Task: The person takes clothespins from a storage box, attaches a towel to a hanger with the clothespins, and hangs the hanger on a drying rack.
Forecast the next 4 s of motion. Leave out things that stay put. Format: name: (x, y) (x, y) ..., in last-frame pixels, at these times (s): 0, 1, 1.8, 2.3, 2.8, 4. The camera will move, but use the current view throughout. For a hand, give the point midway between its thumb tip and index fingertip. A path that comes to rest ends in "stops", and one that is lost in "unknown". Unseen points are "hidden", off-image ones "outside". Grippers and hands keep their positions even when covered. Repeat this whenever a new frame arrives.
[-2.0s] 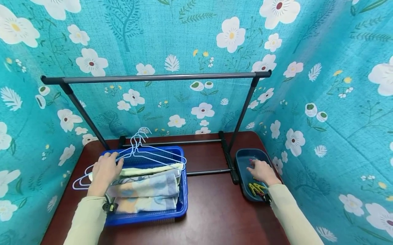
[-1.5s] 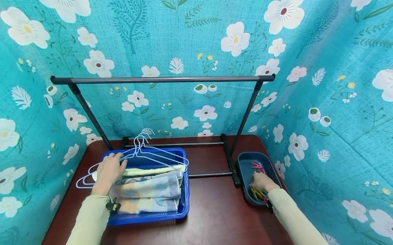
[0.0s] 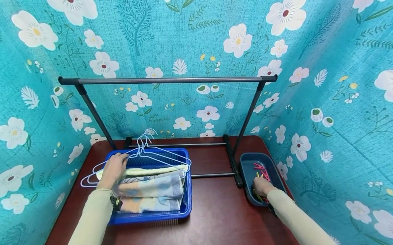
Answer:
yellow clothespin: (259, 176) (257, 177) (261, 176) (253, 170) (239, 171) (226, 172)
right hand: (259, 192) (258, 185) (263, 179) (254, 169) (241, 172) (228, 175)

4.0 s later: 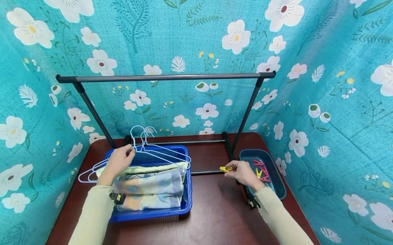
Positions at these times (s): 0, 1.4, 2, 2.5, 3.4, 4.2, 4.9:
light blue wire hanger: (135, 157) (135, 150) (132, 144) (139, 134) (145, 124) (149, 117) (155, 115)
pastel striped towel with blue dots: (149, 189) (150, 188) (147, 186) (150, 182) (157, 174) (162, 168) (166, 166)
yellow clothespin: (226, 169) (204, 164) (203, 160) (201, 155) (200, 144) (201, 134) (200, 137)
left hand: (136, 153) (138, 143) (129, 137) (139, 127) (144, 116) (149, 108) (156, 106)
right hand: (228, 172) (210, 164) (208, 160) (208, 155) (206, 145) (205, 133) (202, 135)

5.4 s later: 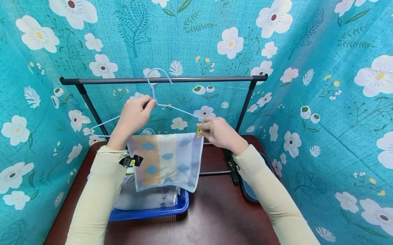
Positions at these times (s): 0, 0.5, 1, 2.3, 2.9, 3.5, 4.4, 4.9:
light blue wire hanger: (155, 113) (158, 115) (163, 116) (166, 114) (168, 115) (169, 117) stops
pastel striped towel with blue dots: (166, 161) (173, 159) (174, 160) stops
yellow clothespin: (200, 132) (203, 127) (204, 128) stops
left hand: (159, 104) (160, 109) (166, 111) (168, 108) (170, 109) (171, 112) stops
right hand: (201, 130) (204, 125) (206, 126) (220, 127) (249, 142) (256, 169) (259, 188) (258, 188)

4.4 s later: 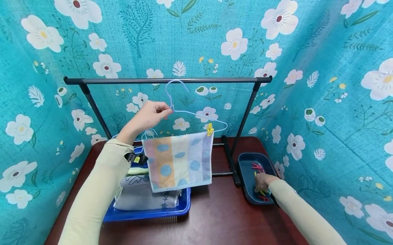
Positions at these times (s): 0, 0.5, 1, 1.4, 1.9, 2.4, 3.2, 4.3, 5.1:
yellow clothespin: (262, 192) (262, 192) (262, 192) (259, 181) (258, 180) (256, 177) (254, 174) (249, 169) (237, 169)
right hand: (261, 190) (260, 190) (263, 187) (263, 187) (264, 188) (262, 186) (258, 176) (253, 170) (242, 167)

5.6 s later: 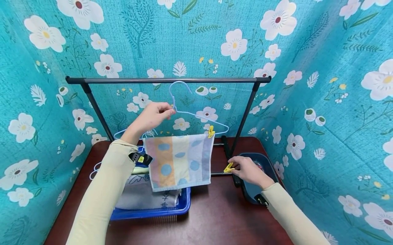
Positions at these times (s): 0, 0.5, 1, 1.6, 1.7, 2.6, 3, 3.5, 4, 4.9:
yellow clothespin: (229, 167) (221, 164) (212, 162) (205, 160) (203, 160) (195, 158) (192, 157) (191, 156) (186, 155) (180, 151)
right hand: (233, 168) (223, 164) (213, 162) (207, 161) (206, 161) (198, 160) (194, 155) (194, 154) (189, 156) (184, 154)

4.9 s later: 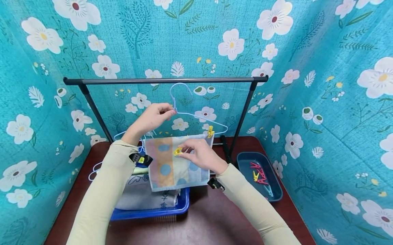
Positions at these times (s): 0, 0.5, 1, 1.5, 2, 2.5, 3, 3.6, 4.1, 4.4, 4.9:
yellow clothespin: (178, 151) (176, 150) (172, 146) (166, 142) (161, 139) (156, 139) (152, 140) (150, 142) (150, 141) (150, 140) (151, 138)
right hand: (182, 154) (181, 153) (177, 149) (170, 144) (166, 141) (160, 140) (156, 140) (154, 141) (153, 143) (155, 144) (152, 139)

